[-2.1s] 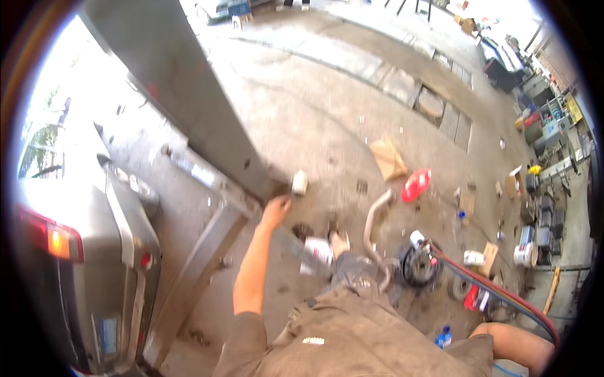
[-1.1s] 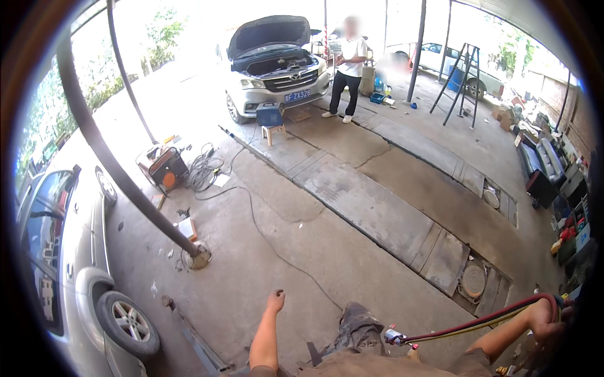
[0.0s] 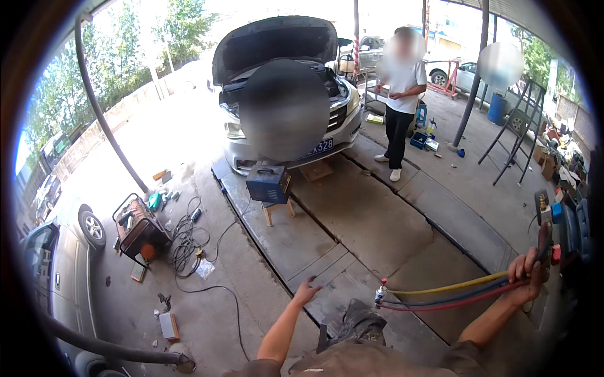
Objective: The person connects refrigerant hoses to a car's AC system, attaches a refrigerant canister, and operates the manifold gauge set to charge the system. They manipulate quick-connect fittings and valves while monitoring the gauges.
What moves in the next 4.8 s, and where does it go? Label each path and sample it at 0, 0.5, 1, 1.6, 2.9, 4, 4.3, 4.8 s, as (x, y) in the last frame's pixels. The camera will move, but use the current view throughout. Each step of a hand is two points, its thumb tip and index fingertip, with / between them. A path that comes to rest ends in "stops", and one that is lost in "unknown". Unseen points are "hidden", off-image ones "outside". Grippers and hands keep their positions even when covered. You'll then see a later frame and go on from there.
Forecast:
AC manifold gauge set: (547, 236) (424, 92) (334, 75) (306, 112) (301, 105) stops
white refrigerant canister with tap valve: (380, 294) (338, 218) (320, 188) hidden (297, 154) (270, 129) (268, 119) (279, 96)
red hose with quick coupler: (444, 304) (407, 182) (307, 157) (297, 165) (321, 141) (286, 126) (285, 121) (294, 104)
blue hose with quick coupler: (444, 300) (406, 180) (322, 156) (308, 161) (314, 146) (283, 129) (281, 122) (298, 103)
left hand: (322, 286)/(314, 277) (382, 235)/(380, 232) (332, 189)/(331, 195) (309, 165)/(308, 174) (316, 144)/(313, 150) (288, 123)/(288, 126) (287, 116)/(286, 120) (298, 103)/(296, 103)
right hand: (534, 262)/(543, 228) (443, 96)/(434, 83) (337, 83)/(328, 85) (307, 129)/(303, 130) (303, 143)/(304, 149) (300, 128)/(295, 129) (302, 126)/(299, 128) (298, 95)/(291, 100)

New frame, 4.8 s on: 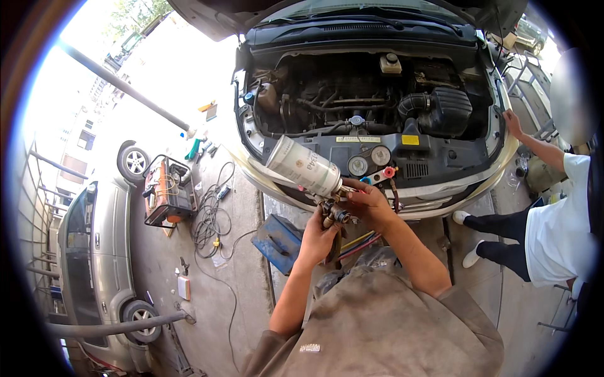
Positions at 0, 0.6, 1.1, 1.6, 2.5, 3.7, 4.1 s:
white refrigerant canister with tap valve: (304, 166) (407, 129) (315, 263) (343, 265) hidden hidden hidden
red hose with quick coupler: (328, 217) (238, 246) (217, 237) (268, 242) (402, 154) (332, 148) (330, 155)
blue hose with quick coupler: (341, 216) (256, 266) (254, 290) (297, 271) (354, 212) (317, 146) (314, 157)
left hand: (342, 218)/(339, 209) (258, 258)/(259, 253) (261, 287)/(252, 253) (302, 267)/(299, 245) (364, 213)/(364, 196) (320, 147)/(328, 140) (317, 158)/(323, 146)
right hand: (351, 192)/(338, 181) (431, 158)/(424, 151) (336, 250)/(328, 249) (357, 265)/(351, 262) (416, 150)/(395, 136) (329, 159)/(336, 140) (332, 157)/(336, 149)

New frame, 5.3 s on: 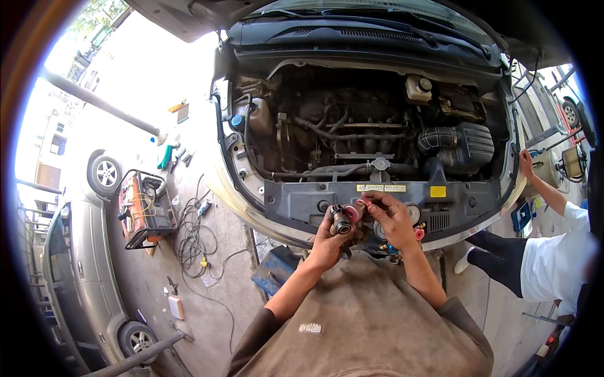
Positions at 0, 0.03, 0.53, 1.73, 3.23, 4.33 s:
red hose with quick coupler: (355, 211) (355, 210) (378, 204) (364, 203) (370, 207) (356, 237)
blue hose with quick coupler: (340, 221) (340, 220) (357, 208) (340, 212) (348, 215) (364, 212)
left hand: (350, 223)/(350, 212) (353, 223)/(350, 211) (374, 213)/(365, 208) (361, 212)/(355, 194) (365, 214)/(362, 196) (352, 206)/(362, 208)
right hand: (368, 207)/(363, 196) (369, 206)/(363, 196) (373, 211)/(381, 193) (371, 211)/(372, 201) (378, 216)/(377, 205) (371, 202)/(359, 192)

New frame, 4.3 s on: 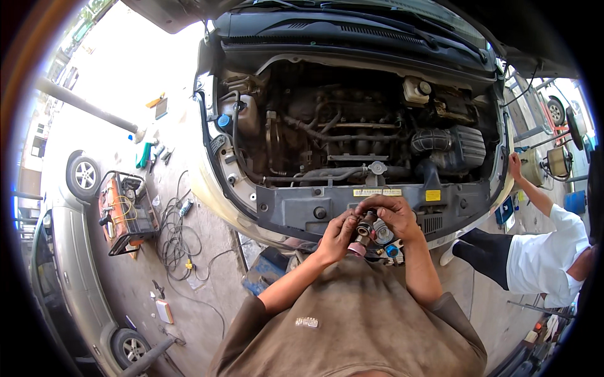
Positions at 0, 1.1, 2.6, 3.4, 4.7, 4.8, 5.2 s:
red hose with quick coupler: (358, 248) (336, 251) (384, 297) (399, 319) (312, 254) (305, 253) (227, 210)
blue hose with quick coupler: (366, 224) (350, 228) (396, 276) (414, 299) (386, 192) (390, 188) (434, 111)
left hand: (354, 218)/(362, 218) (329, 223)/(357, 235) (370, 272)/(399, 282) (401, 303)/(413, 306) (293, 225)/(309, 233) (285, 225)/(301, 231) (211, 204)/(220, 197)
right hand: (376, 216)/(363, 205) (362, 236)/(353, 219) (409, 282)/(397, 267) (421, 306)/(412, 293) (402, 192)/(383, 176) (404, 189)/(386, 172) (436, 116)/(423, 92)

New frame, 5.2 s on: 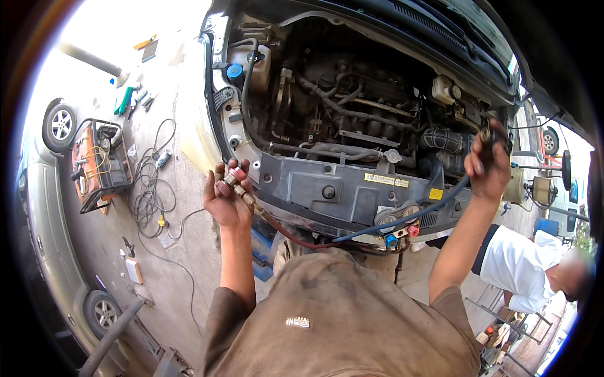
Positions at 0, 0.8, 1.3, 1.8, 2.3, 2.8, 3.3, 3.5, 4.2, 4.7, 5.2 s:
blue hose with quick coupler: (488, 139) (293, 94) (296, 87) (303, 93) (305, 96) (304, 97) (304, 96) (306, 95) (312, 96) stops
left hand: (212, 172)/(225, 165) (231, 170)/(223, 169) (232, 169)/(223, 167) (234, 167)/(226, 166) (235, 171)/(225, 170) (233, 174)/(223, 174) (230, 174)/(220, 175) (229, 174)/(219, 175) (232, 171)/(224, 171) stops
right hand: (490, 146)/(482, 116) (292, 85)/(289, 88) (288, 78)/(291, 84) (289, 79)/(290, 89) (290, 78)/(294, 91) (292, 80)/(293, 90) (291, 78)/(293, 89) (290, 78)/(292, 88) (289, 78)/(292, 74) (290, 82)/(292, 72) (297, 87)/(302, 80)

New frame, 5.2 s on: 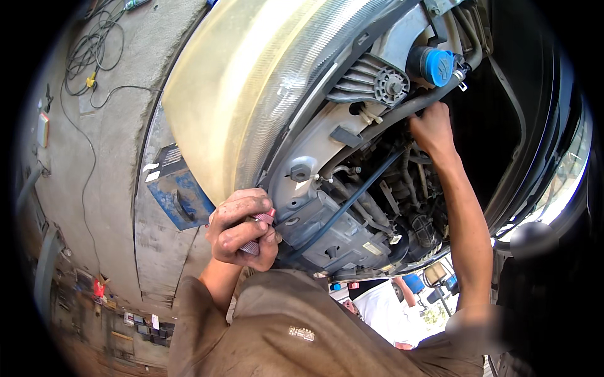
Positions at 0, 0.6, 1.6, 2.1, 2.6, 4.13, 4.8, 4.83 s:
red hose with quick coupler: (256, 235) (232, 214) (232, 187) (226, 181) (377, 326) (347, 340) hidden hidden
blue hose with quick coupler: (408, 143) (385, 146) (372, 121) (473, 200) (407, 345) (363, 324) (358, 318) (359, 320)
left hand: (271, 228)/(259, 223) (245, 212)/(231, 206) (234, 190)/(224, 190) (243, 174)/(239, 177) (383, 330)/(397, 315) (364, 325)/(368, 324) (368, 317)/(367, 312) (369, 318)/(368, 313)
right hand: (407, 111)/(416, 105) (392, 104)/(397, 102) (379, 104)/(379, 96) (468, 205)/(474, 190) (407, 352)/(411, 336) (365, 327)/(361, 317) (352, 319)/(363, 315) (354, 319)/(363, 315)

